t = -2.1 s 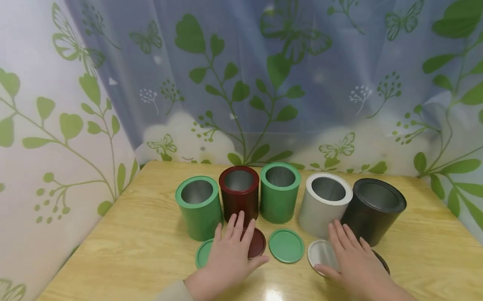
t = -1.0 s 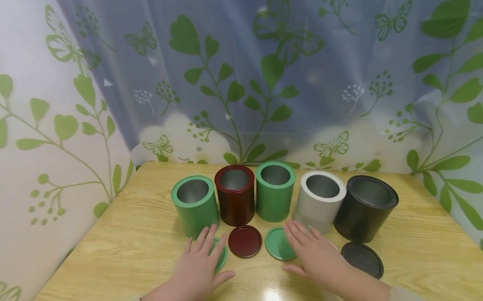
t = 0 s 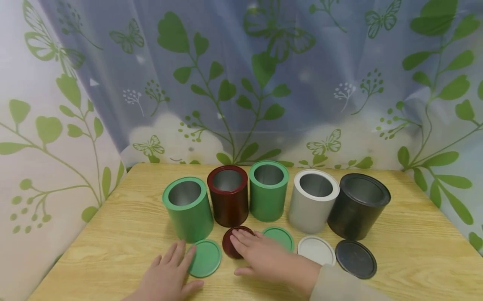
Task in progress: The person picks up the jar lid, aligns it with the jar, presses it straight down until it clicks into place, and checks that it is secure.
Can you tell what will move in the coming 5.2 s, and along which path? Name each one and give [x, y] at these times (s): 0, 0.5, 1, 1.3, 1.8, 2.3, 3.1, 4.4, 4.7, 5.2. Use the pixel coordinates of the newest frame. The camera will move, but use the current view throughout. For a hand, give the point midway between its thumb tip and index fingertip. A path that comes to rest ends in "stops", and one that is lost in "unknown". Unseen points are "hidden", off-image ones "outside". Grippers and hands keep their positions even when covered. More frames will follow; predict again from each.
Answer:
green round lid: [203, 258] [203, 258] [203, 258] [203, 257] [204, 250] [201, 236] [194, 210] [184, 191] stops
left hand: [202, 259] [204, 260] [206, 262] [207, 260] [207, 253] [206, 242] [198, 215] [189, 196] [188, 195] unknown
right hand: [232, 249] [216, 251] [212, 257] [211, 256] [212, 252] unknown

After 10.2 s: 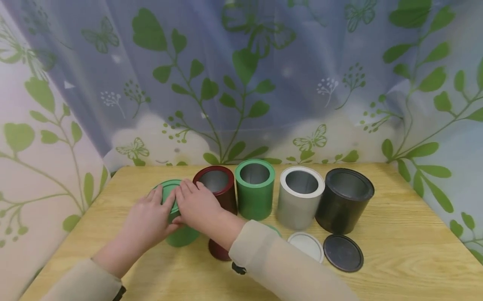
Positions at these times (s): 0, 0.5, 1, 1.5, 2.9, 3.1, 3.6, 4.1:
left hand: [183, 204] [182, 206] [181, 205] [179, 206] [182, 209] [185, 217] [206, 232] [219, 244]
right hand: [179, 201] [179, 202] [179, 202] [177, 205] [195, 209] unknown

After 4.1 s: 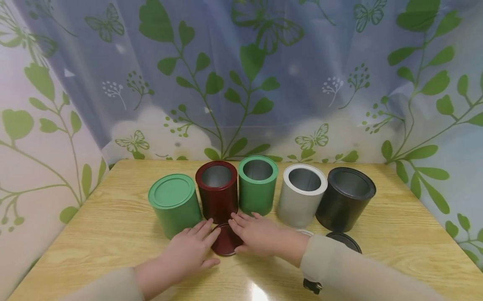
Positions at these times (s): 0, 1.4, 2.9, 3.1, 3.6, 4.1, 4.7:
dark red round lid: [226, 239] [226, 238] [222, 221] [221, 218] [221, 208] [219, 196] [217, 186]
left hand: [221, 239] [228, 240] [224, 225] [223, 223] [224, 212] [222, 201] [219, 191]

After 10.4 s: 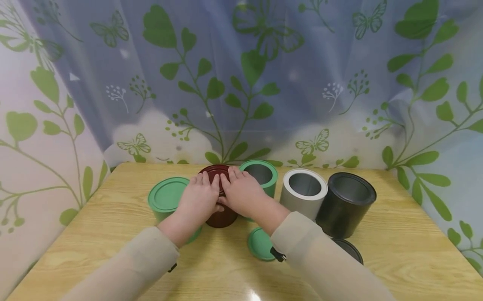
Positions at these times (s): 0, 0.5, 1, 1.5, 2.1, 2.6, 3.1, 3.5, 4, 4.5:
left hand: [221, 191] [223, 190] [216, 191] [221, 190] [225, 185] [223, 183] [224, 184] [221, 186] [222, 188] [234, 200]

